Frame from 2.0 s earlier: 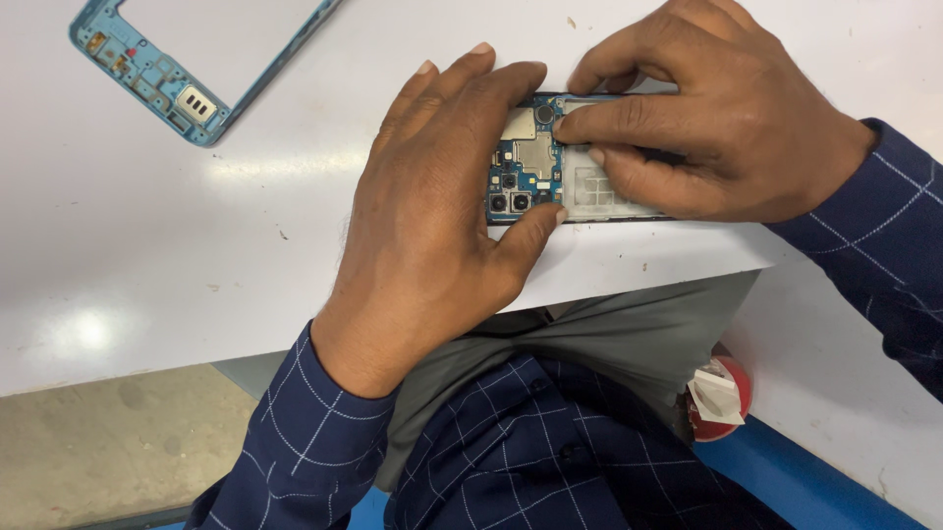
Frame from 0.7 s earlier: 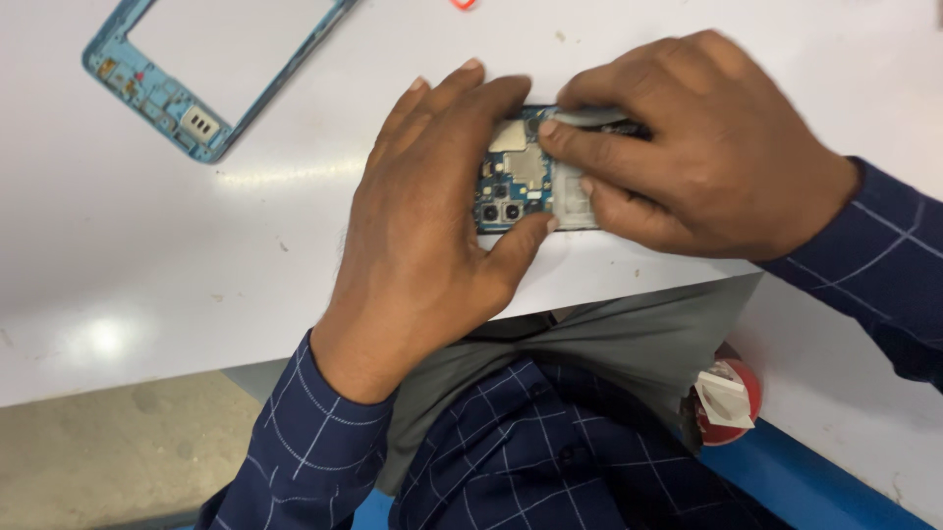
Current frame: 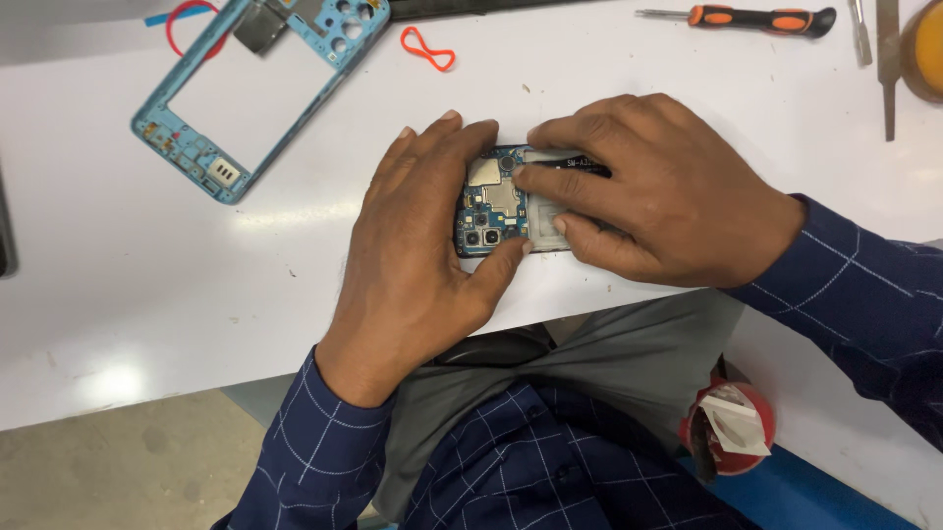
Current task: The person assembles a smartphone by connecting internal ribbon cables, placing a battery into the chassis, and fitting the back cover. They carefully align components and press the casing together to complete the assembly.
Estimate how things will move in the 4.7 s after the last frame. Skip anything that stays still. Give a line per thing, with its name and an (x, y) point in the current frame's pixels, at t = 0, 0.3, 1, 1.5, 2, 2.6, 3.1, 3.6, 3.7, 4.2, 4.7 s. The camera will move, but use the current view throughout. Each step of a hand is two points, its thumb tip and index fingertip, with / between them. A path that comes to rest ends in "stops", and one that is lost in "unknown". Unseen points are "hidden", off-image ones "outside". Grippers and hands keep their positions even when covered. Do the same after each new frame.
black Samsung battery: hidden hidden outside outside outside outside outside outside outside outside (635, 65)
open smartphone chassis with circuit board: (557, 199) (547, 198) (552, 163) (553, 161) (550, 160) (566, 151) (563, 147) (561, 148) (560, 153) stops
left hand: (519, 244)/(492, 128) (514, 245)/(497, 139) (494, 225)/(485, 165) (474, 227)/(471, 168) (547, 259)/(512, 126) (530, 239)/(501, 107) (520, 224)/(487, 99) (513, 211)/(463, 80) stops
right hand: (571, 222)/(522, 174) (561, 216)/(518, 163) (597, 226)/(590, 97) (630, 226)/(642, 91) (609, 249)/(631, 121) outside outside outside outside outside (700, 59)/(675, 86)

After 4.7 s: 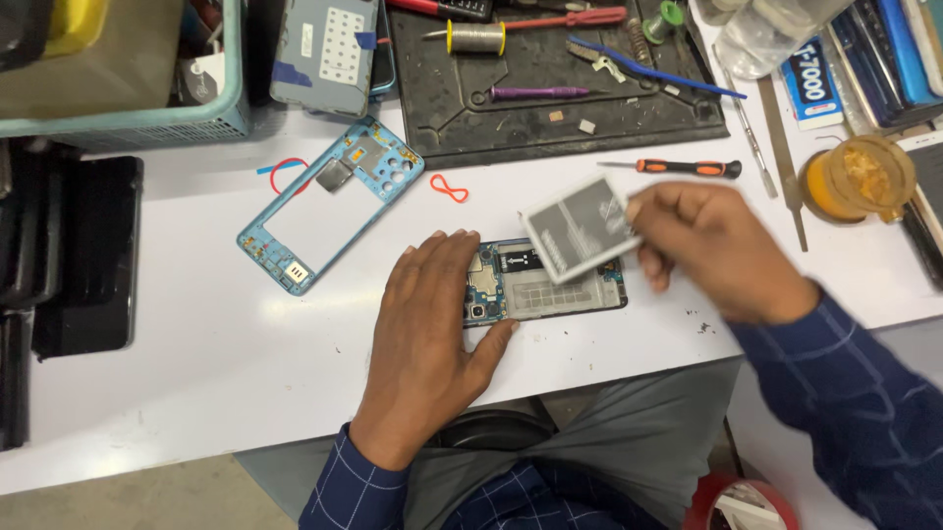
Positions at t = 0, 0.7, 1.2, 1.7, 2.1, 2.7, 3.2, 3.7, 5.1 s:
black Samsung battery: (581, 230) (547, 278) (575, 281) (513, 285) (540, 281) (538, 296) (553, 299) (558, 339) (550, 278)
left hand: (508, 322)/(470, 235) (506, 330)/(466, 240) (566, 352)/(528, 242) (544, 339)/(478, 212) (539, 321)/(514, 233) (530, 267)/(534, 275) (522, 281)/(530, 264) (543, 296)/(540, 254) (479, 335)/(448, 230)
right hand: (636, 215)/(623, 230) (593, 283)/(587, 279) (623, 298)/(626, 273) (654, 284)/(654, 211) (580, 343)/(567, 256) (594, 308)/(580, 251) (597, 287)/(584, 244) (599, 382)/(562, 268) (579, 323)/(566, 233)

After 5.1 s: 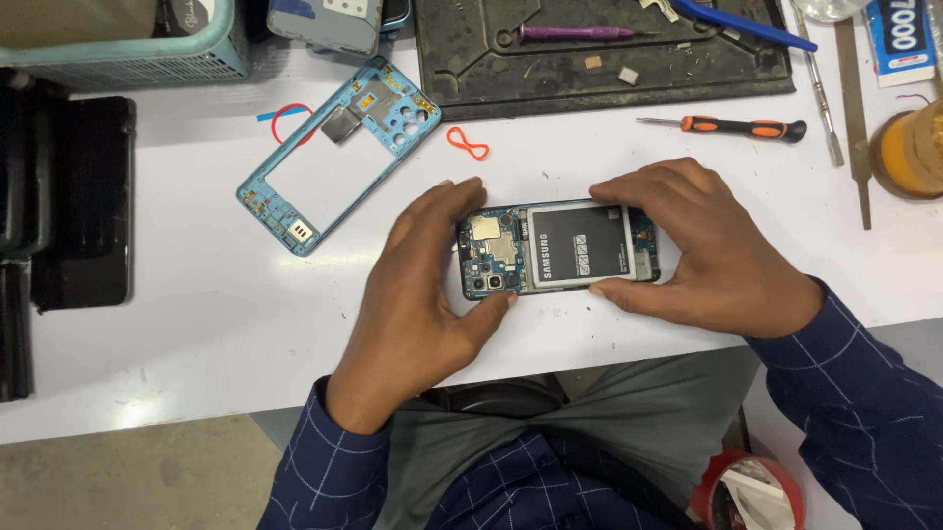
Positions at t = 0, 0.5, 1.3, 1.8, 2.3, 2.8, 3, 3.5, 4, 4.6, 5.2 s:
black Samsung battery: (581, 244) (573, 244) (578, 245) (577, 246) (582, 245) (648, 7) (635, 1) outside stops
left hand: (501, 301)/(473, 187) (505, 298)/(478, 186) (538, 316)/(524, 230) (543, 299)/(511, 202) (544, 292)/(527, 199) (546, 297)/(510, 170) (545, 298)/(509, 172) (542, 296)/(501, 168) (500, 307)/(456, 174) (406, 219)/(377, 171) (353, 201)/(346, 186)
right hand: (607, 294)/(601, 196) (595, 299)/(592, 198) (618, 305)/(621, 215) (599, 292)/(593, 200) (591, 271)/(583, 198) (669, 7)/(673, 7) outside (612, 31)/(606, 15) (628, 300)/(627, 194) (636, 270)/(650, 186) (648, 253)/(659, 187)

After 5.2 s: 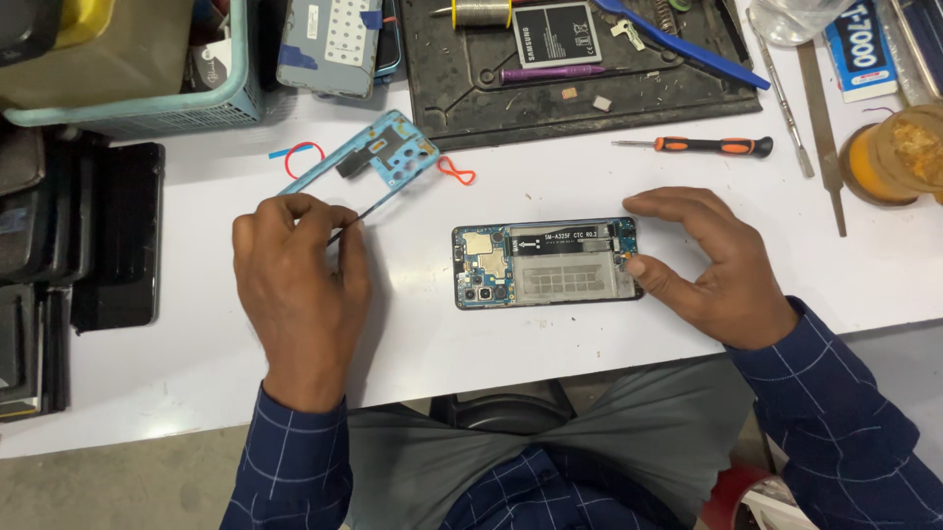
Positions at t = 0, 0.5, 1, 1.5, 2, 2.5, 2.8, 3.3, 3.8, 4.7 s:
light blue phone back frame: (351, 184) (352, 124) (454, 179) (490, 198) (537, 208) (647, 148) (649, 148) (645, 153) (647, 154) (657, 147)
left hand: (354, 231)/(347, 217) (377, 225)/(365, 227) (482, 276)/(479, 264) (507, 287)/(509, 273) (527, 303)/(520, 280) (454, 316)/(430, 229) (432, 324)/(427, 247) (437, 331)/(449, 259) (460, 333)/(468, 253) (614, 342)/(640, 255)
right hand: (627, 269)/(634, 208) (656, 233)/(667, 188) (575, 347)/(600, 223) (574, 337)/(626, 201) (613, 307)/(657, 190) (694, 259)/(754, 160) (692, 257)/(750, 164) (692, 259)/(751, 165) (697, 262)/(752, 174) (695, 262)/(757, 172)

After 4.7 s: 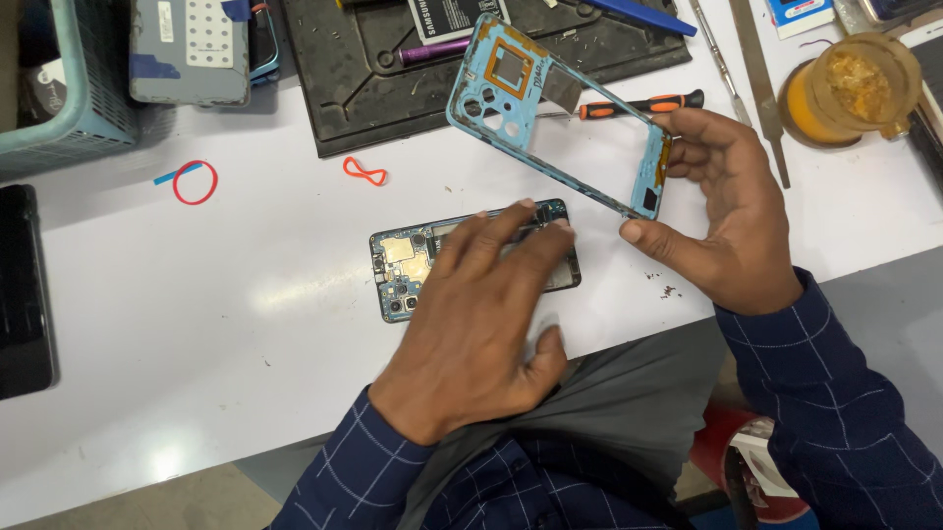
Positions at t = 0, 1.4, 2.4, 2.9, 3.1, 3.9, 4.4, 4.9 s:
light blue phone back frame: (560, 118) (474, 255) (474, 255) (475, 257) (476, 259) (477, 256) stops
left hand: (545, 328)/(558, 236) (400, 333)/(349, 192) (403, 325)/(347, 193) (405, 320)/(370, 202) (409, 329)/(381, 220) (423, 314)/(391, 215) (428, 315)/(415, 208) (450, 313)/(439, 215)
right hand: (625, 231)/(677, 128) (572, 301)/(565, 172) (571, 298)/(559, 180) (564, 298)/(550, 188) (569, 302)/(553, 190) (550, 297)/(536, 189) (545, 292)/(537, 183) (503, 312)/(486, 210)

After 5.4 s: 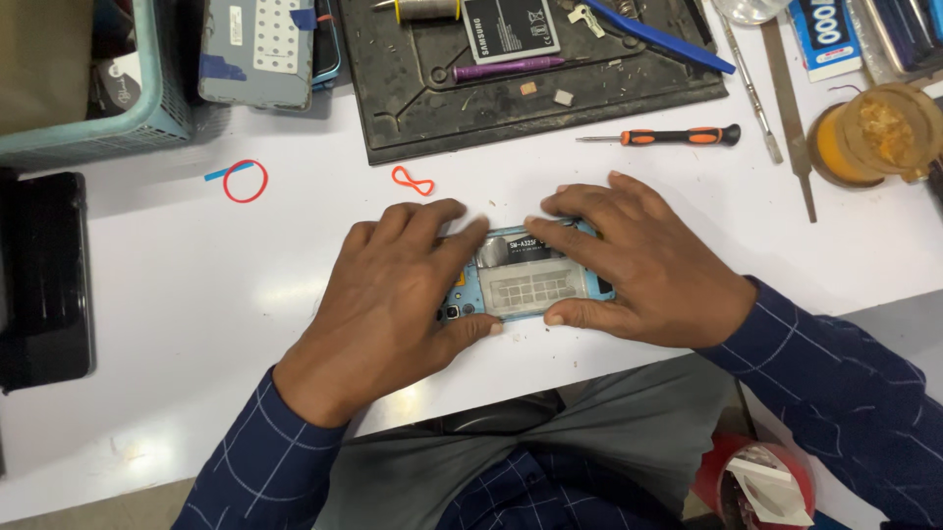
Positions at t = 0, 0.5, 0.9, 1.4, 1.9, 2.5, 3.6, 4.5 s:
left hand: (491, 333)/(482, 223) (577, 318)/(566, 227) (580, 313)/(568, 220) (586, 305)/(573, 213) (591, 311)/(573, 227) (501, 315)/(479, 219) (432, 315)/(419, 229) (436, 334)/(418, 251)
right hand: (550, 324)/(536, 228) (605, 276)/(582, 217) (610, 278)/(581, 222) (636, 324)/(611, 268) (624, 337)/(603, 279) (582, 355)/(548, 305) (525, 357)/(481, 309) (481, 351)/(476, 295)

